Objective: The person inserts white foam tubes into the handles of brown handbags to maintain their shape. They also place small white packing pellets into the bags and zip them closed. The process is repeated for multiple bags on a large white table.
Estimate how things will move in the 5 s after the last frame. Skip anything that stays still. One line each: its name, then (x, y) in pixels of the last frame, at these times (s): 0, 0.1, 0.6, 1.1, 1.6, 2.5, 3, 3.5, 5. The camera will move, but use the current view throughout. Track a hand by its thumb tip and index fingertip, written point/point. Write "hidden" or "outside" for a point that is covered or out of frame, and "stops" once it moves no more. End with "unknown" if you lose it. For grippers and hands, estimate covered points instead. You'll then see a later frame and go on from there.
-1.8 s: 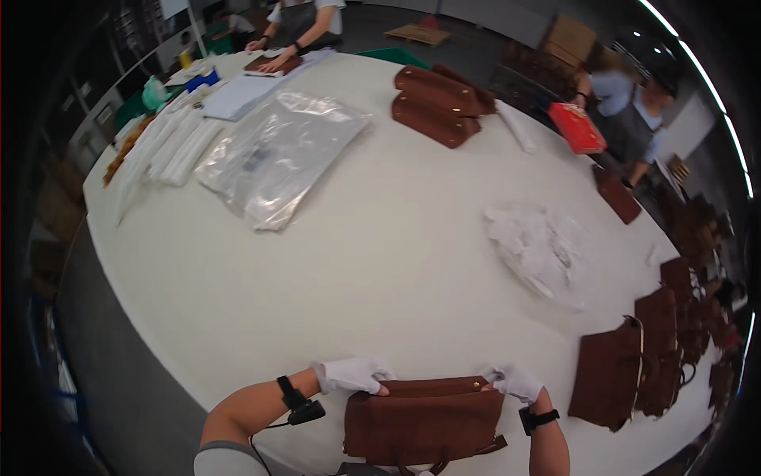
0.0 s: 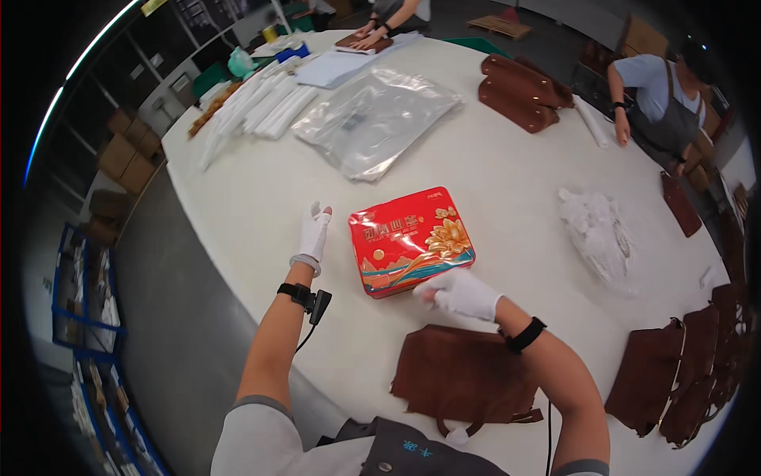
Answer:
red tin of small white sleeves: (413, 246) (373, 267) (359, 265) (368, 266) (368, 266) (368, 266) (368, 266) (368, 266) (369, 258)
red tin lid with gold inside: (411, 240) (371, 260) (358, 258) (368, 260) (368, 260) (368, 260) (368, 260) (368, 260) (369, 251)
white foam tube: hidden hidden (247, 105) (247, 105) (256, 90) (505, 280) (476, 347) (469, 358) (572, 352)
left hand: (334, 219)/(331, 212) (303, 245)/(305, 239) (285, 215)/(283, 213) (230, 147)/(217, 132) (242, 127)/(240, 113) (400, 365)/(402, 324) (432, 352)/(432, 335) (436, 370)/(430, 330) (333, 260)/(310, 221)
right hand: (432, 292)/(424, 296) (436, 268)/(429, 265) (428, 261)/(433, 257) (482, 271)/(489, 248) (436, 264)/(451, 242) (521, 310)/(527, 289) (496, 346)/(486, 335) (495, 389)/(518, 349) (535, 341)/(538, 328)

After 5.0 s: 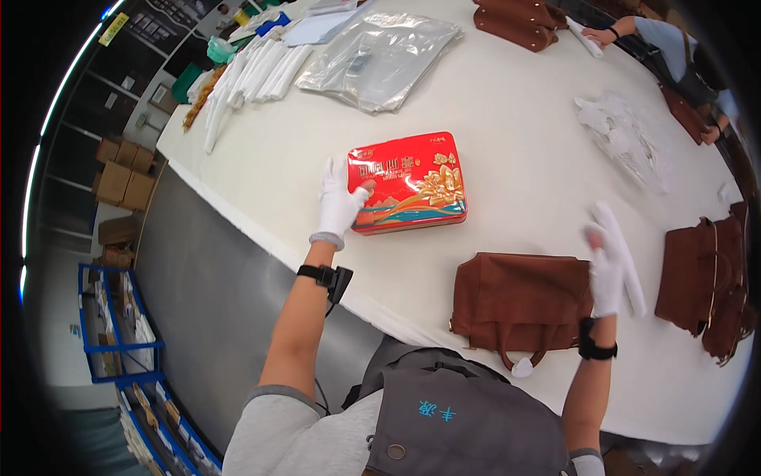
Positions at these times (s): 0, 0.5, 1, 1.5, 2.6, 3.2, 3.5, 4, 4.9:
red tin of small white sleeves: (408, 187) (385, 252) (380, 262) (380, 263) (382, 242) (330, 207) (325, 189) (398, 238) (404, 222)
red tin lid with gold inside: (407, 180) (387, 245) (380, 256) (380, 257) (385, 294) (462, 238) (409, 244) hidden hidden
white foam tube: (621, 258) (637, 272) stops
left hand: (372, 193)/(342, 157) (357, 223)/(364, 201) (372, 212)/(378, 217) (361, 193)/(379, 210) (338, 231)/(337, 211) (272, 218)/(277, 217) (260, 199)/(266, 198) (344, 224)/(352, 219) (347, 219)/(350, 207)
right hand: (589, 241)/(589, 231) (426, 231)/(444, 236) (385, 228)/(396, 237) (364, 201)/(383, 214) (403, 344)/(401, 324) (429, 304)/(421, 276) (377, 285)/(376, 277) (448, 281)/(456, 272) (414, 259)/(414, 257)

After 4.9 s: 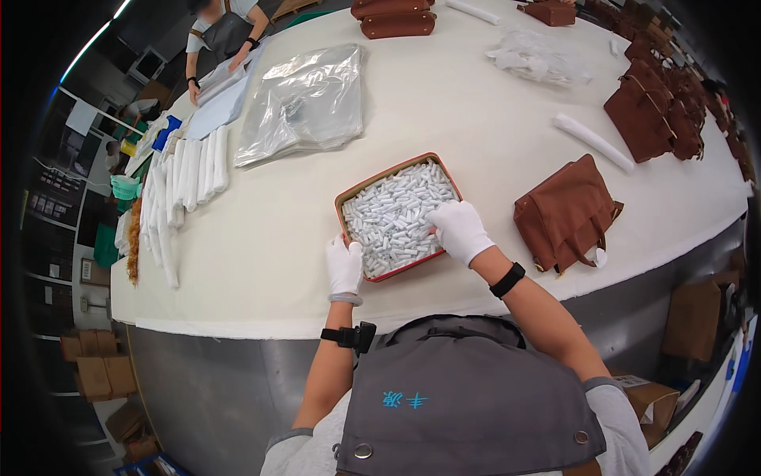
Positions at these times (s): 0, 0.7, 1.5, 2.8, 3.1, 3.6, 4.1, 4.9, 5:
brown handbag with white-wrapped handles: (566, 214) (566, 214) (555, 213) (548, 216) (549, 220) (556, 220) (542, 226) (534, 216) (535, 215)
red tin of small white sleeves: (400, 217) (392, 200) (399, 206) stops
small white sleeve: hidden hidden (554, 302) (552, 289) (550, 286) hidden hidden hidden hidden
left hand: (351, 243)/(344, 234) (337, 237)/(331, 226) (552, 286)/(555, 284) (538, 283)/(554, 282) (538, 284)/(553, 285) (537, 288)/(547, 285) (523, 281)/(530, 244) (526, 278)/(538, 250) (525, 276)/(538, 249)
right hand: (437, 228)/(436, 226) (410, 200)/(410, 201) (554, 303)/(556, 302) (551, 294)/(552, 294) (551, 294)/(551, 292) (564, 291)/(564, 283) (609, 235)/(606, 209) (601, 216)/(591, 186) (602, 215)/(592, 186)

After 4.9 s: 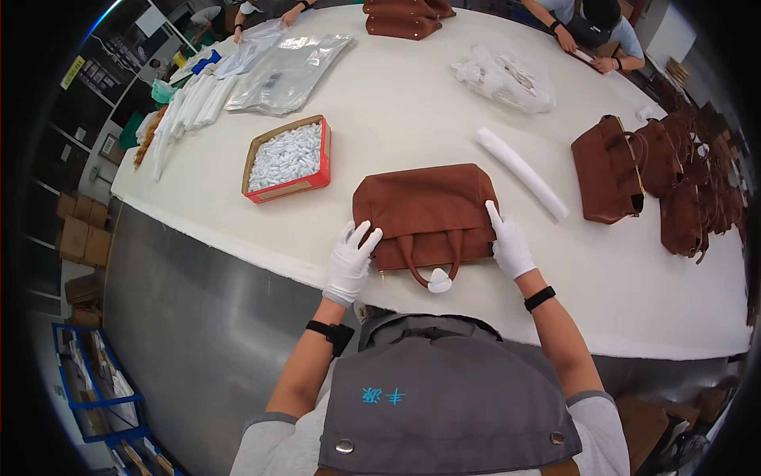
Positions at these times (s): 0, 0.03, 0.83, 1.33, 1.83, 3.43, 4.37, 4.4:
brown handbag with white-wrapped handles: (424, 217) (426, 216) (435, 184) (436, 183) (436, 184) (439, 186) (437, 184) (438, 179)
left hand: (366, 255)/(379, 230) (364, 253)/(378, 230) (355, 167)/(357, 171) (362, 157)/(366, 182) (385, 152)/(382, 172) (391, 164)/(396, 158) (379, 183)/(387, 164) (379, 178)/(386, 157)
right hand: (500, 242)/(491, 203) (502, 241)/(492, 202) (514, 149)/(514, 155) (498, 155)/(511, 170) (488, 158)/(491, 135) (476, 168)/(475, 155) (495, 171)/(484, 164) (495, 168)/(483, 159)

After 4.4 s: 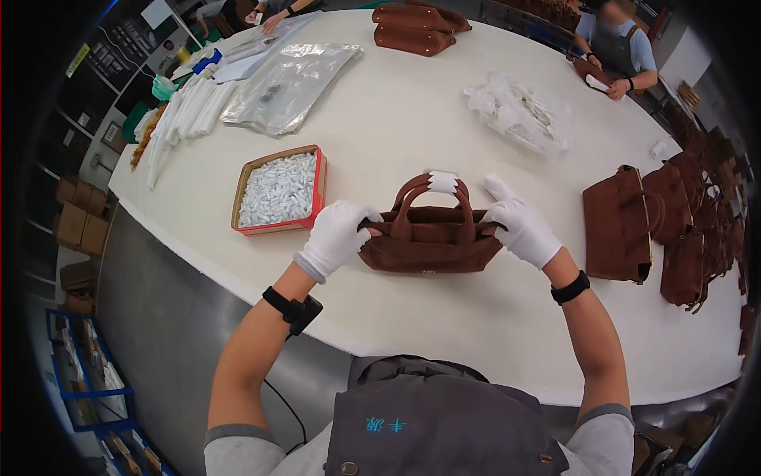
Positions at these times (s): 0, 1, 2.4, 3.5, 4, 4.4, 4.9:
brown handbag with white-wrapped handles: (430, 240) (421, 297) (422, 291) (412, 283) (405, 283) stops
left hand: (368, 234)/(377, 213) (362, 349)/(377, 334) (339, 261)/(341, 263) (360, 282)/(361, 285) (365, 277)/(362, 283) (364, 280)/(359, 281) (357, 280)/(351, 278)
right hand: (494, 229)/(482, 220) (480, 352)/(474, 329) (497, 279)/(491, 269) (480, 282)/(488, 287) (381, 279)/(390, 281) (383, 276)/(398, 277) (384, 275)/(392, 275)

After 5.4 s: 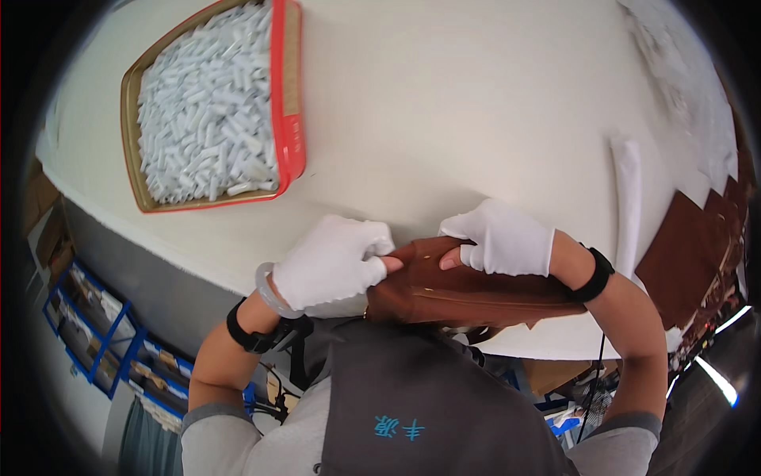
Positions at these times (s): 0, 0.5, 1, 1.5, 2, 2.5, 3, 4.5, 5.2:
brown handbag with white-wrapped handles: (476, 292) (510, 301) (488, 262) (515, 250) (507, 241) (491, 20) outside stops
red tin of small white sleeves: (212, 105) (212, 105) (212, 105) (198, 108) (119, 111) (123, 126) (174, 109) (154, 129) (154, 129)
brown handbag with gold zipper: (684, 259) (684, 259) (684, 259) (684, 259) (684, 259) (684, 259) (684, 259) (665, 355) (483, 301)
left hand: (388, 265)/(376, 259) (437, 281)/(428, 232) (435, 201)/(413, 201) (229, 183)/(218, 161) (131, 186)/(127, 188) (137, 207)/(136, 207) (174, 199)/(168, 180) (405, 286)/(389, 252) (377, 348)/(359, 339)
right hand: (453, 266)/(460, 249) (603, 317)/(576, 260) (578, 255)/(574, 262) (592, 272)/(584, 259) (598, 288)/(586, 252) (638, 96)/(601, 71) (589, 65)/(607, 49) (683, 378)/(685, 373) (575, 384)/(579, 362)

